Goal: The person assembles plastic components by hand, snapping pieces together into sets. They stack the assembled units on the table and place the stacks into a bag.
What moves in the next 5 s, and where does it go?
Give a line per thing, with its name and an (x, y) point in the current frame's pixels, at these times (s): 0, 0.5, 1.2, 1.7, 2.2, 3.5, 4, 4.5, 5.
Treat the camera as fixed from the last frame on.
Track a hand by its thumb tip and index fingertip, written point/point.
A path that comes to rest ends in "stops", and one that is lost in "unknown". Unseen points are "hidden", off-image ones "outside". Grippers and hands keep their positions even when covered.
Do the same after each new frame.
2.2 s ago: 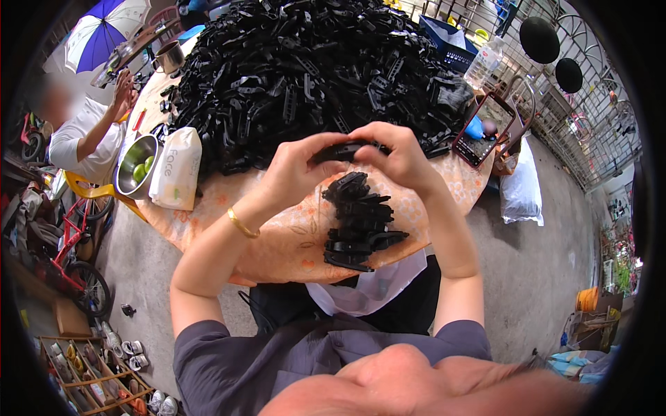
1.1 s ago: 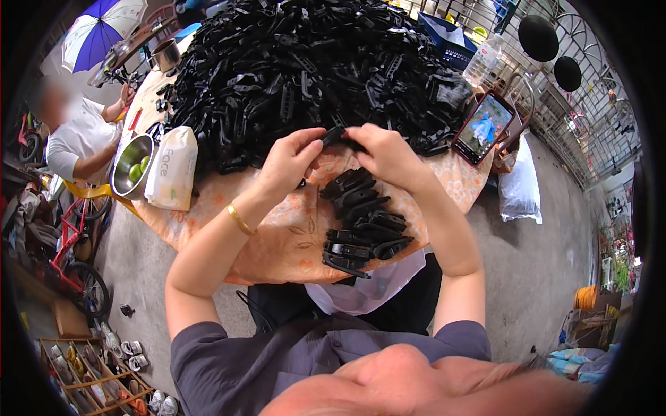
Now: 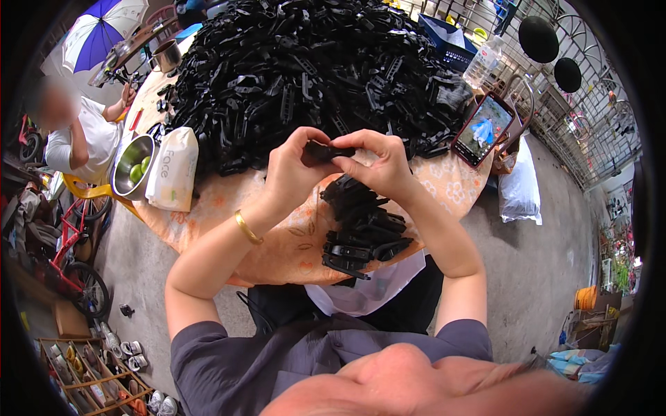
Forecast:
stack of black plastic clips: (360, 227) (360, 227) (360, 227) (360, 227) (360, 227) (359, 237) (383, 258) hidden hidden
black plastic clip: (327, 153) (338, 144) (357, 182) (347, 182) hidden hidden hidden hidden hidden
left hand: (335, 163)/(325, 138) (333, 152)/(334, 128) (356, 216)/(366, 190) (316, 137)/(310, 128) (312, 139)/(324, 140) (356, 237)/(365, 173) (361, 302)/(403, 242) (349, 320)/(377, 310) (292, 199)/(293, 163)
right hand: (337, 161)/(337, 145) (342, 154)/(342, 131) (391, 169)/(401, 158) (360, 128)/(359, 123) (329, 151)/(316, 137) (365, 262)/(362, 189) (387, 289)/(384, 268) (392, 293)/(397, 276) (415, 187)/(424, 162)

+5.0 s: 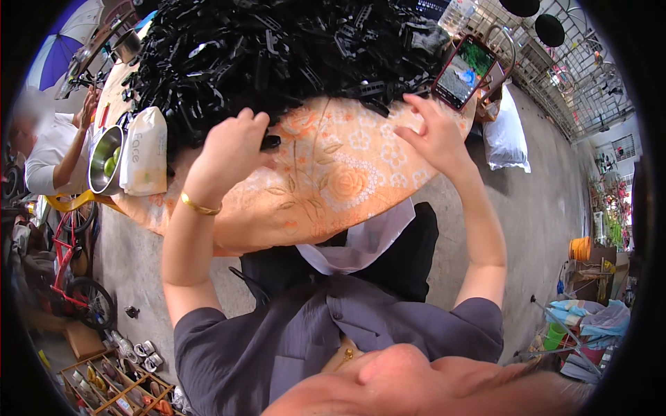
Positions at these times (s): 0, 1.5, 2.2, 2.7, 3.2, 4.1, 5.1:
black plastic clip: (267, 141) (290, 97) (324, 156) (352, 158) stops
black plastic clip: hidden hidden hidden (303, 88) (294, 93) (330, 170) (319, 171)
black plastic clip: hidden hidden hidden hidden hidden (314, 114) (295, 109)
left hand: (269, 159)/(265, 122) (301, 107)/(298, 98) (327, 153)/(320, 135) (290, 105)/(289, 90) (298, 104)/(296, 84) (333, 165)/(336, 146) (294, 117)/(290, 101)
right hand: (398, 132)/(405, 106) (312, 108)/(302, 88) (332, 112)/(328, 99) (322, 93)/(313, 80) (311, 99)/(301, 83) (323, 110)/(311, 100) (307, 112)/(301, 97)

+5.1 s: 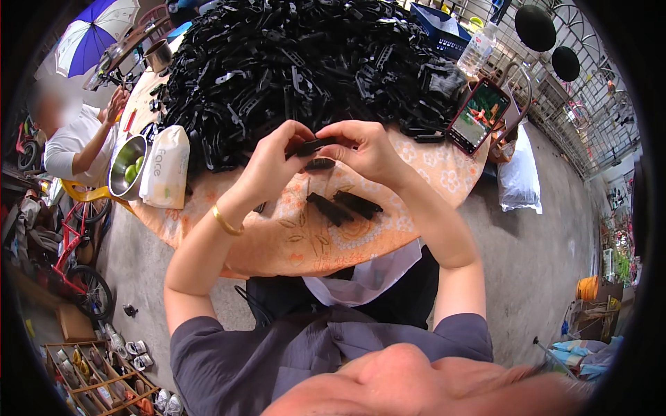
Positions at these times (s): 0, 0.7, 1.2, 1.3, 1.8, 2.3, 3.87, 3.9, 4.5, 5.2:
black plastic clip: (312, 147) (322, 140) (336, 182) (348, 194) stops
black plastic clip: hidden hidden hidden hidden (305, 142) (308, 151) (353, 244) stops
black plastic clip: hidden hidden hidden hidden hidden hidden (348, 149) (347, 151) (329, 125) (321, 146)
left hand: (311, 155)/(308, 138) (313, 151)/(314, 127) (336, 189)/(341, 165) (345, 205)/(350, 183) (291, 139)/(300, 130) (300, 127)/(307, 124) (334, 163)/(334, 139) (329, 156)/(327, 133) (307, 127)/(310, 119) (313, 136)/(325, 132)
right hand: (323, 152)/(319, 136) (328, 153)/(324, 132) (345, 133)/(342, 125) (345, 142)/(343, 132) (333, 175)/(314, 159) (328, 156)/(319, 142) (359, 157)/(364, 145) (357, 158)/(360, 147) (340, 134)/(330, 115) (339, 152)/(319, 135)

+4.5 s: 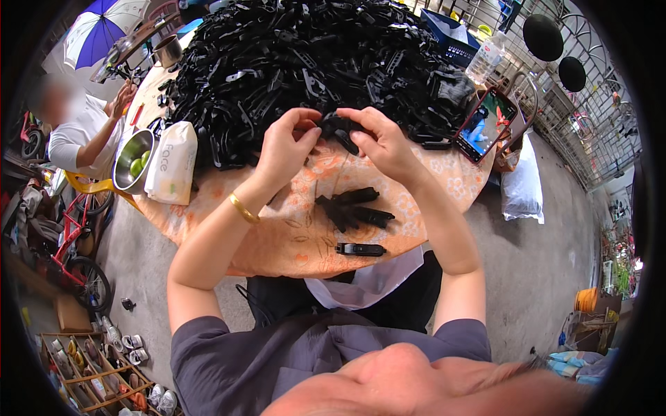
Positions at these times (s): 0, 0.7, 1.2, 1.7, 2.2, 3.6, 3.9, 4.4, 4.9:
black plastic clip: (338, 128) (329, 148) (329, 142) (357, 205) (363, 218) stops
black plastic clip: hidden hidden hidden (349, 135) (338, 143) (335, 142) (347, 168) (353, 193) (353, 193)
left hand: (316, 129)/(319, 120) (322, 138)/(334, 134) (324, 153)/(330, 115) (352, 204)/(363, 185) (309, 131)/(293, 119) (326, 153)/(332, 125) (339, 178)/(344, 162) (331, 160)/(336, 141) (362, 158)/(360, 144)
right hand: (349, 137)/(339, 118) (347, 155)/(328, 137) (342, 159)/(342, 130) (349, 146)/(355, 126) (342, 149)/(337, 135) (339, 157)/(337, 133) (358, 129)/(357, 121) (352, 156)/(347, 156) (403, 118)/(401, 111)

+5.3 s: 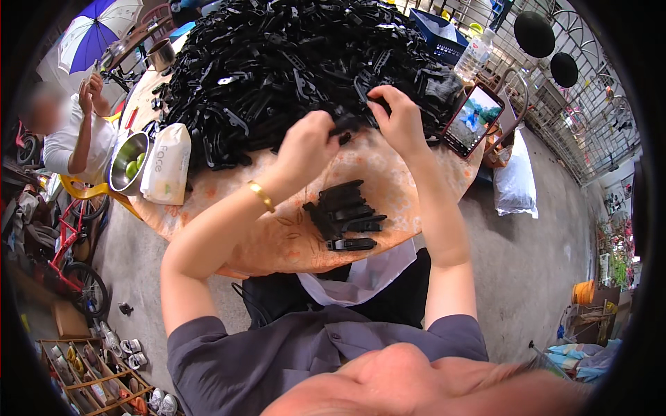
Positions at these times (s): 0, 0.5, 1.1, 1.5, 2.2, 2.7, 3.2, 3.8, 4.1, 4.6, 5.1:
black plastic clip: (344, 127) (312, 134) (321, 133) (318, 141) (322, 190) (322, 190) (322, 190) (322, 190) (322, 190) (322, 190) hidden
black plastic clip: hidden hidden hidden hidden (303, 146) (314, 151) (296, 129) (316, 139) (313, 131) (318, 137) (333, 181)
left hand: (333, 139)/(324, 130) (314, 141)/(310, 123) (317, 145)/(322, 124) (318, 155)/(323, 125) (294, 165)/(303, 134) (313, 148)/(320, 149) (312, 146)/(301, 128) (313, 154)/(318, 123) (307, 139)/(308, 121) (312, 148)/(314, 125) (331, 189)/(331, 170)
right hand: (371, 106)/(370, 98) (329, 127)/(326, 124) (329, 143)/(332, 121) (330, 150)/(329, 135) (338, 150)/(341, 141) (328, 154)/(321, 142) (331, 137)/(327, 129) (328, 126)/(322, 133) (324, 139)/(325, 127) (325, 152)/(326, 127) (317, 151)/(313, 139)

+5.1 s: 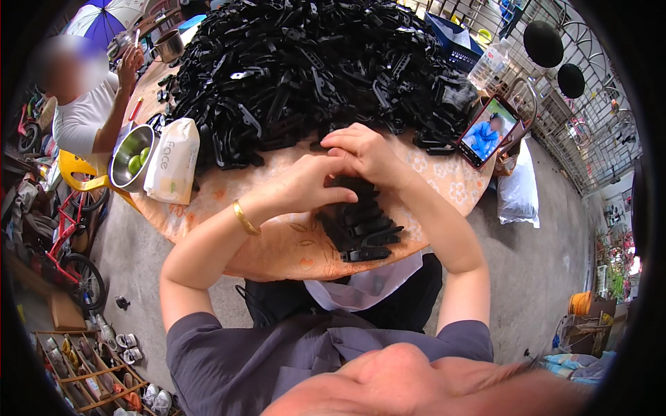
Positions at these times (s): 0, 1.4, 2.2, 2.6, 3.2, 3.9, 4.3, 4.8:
black plastic clip: hidden (334, 146) (348, 189) stops
black plastic clip: hidden hidden (348, 131) (359, 160) (338, 134) (332, 135) (334, 138) (335, 183)
left hand: (346, 193)/(346, 174) (328, 156)/(327, 137) (333, 152)/(343, 132) (341, 161)/(341, 152) (318, 131)/(326, 128) (329, 147)/(325, 128) (327, 150)/(329, 131) (333, 161)/(336, 148)
right hand: (333, 153)/(329, 140) (342, 160)/(340, 136) (361, 119)/(360, 101) (372, 111)/(373, 96) (346, 137)/(351, 124) (343, 137)/(350, 119) (345, 150)/(346, 129) (350, 138)/(338, 131)

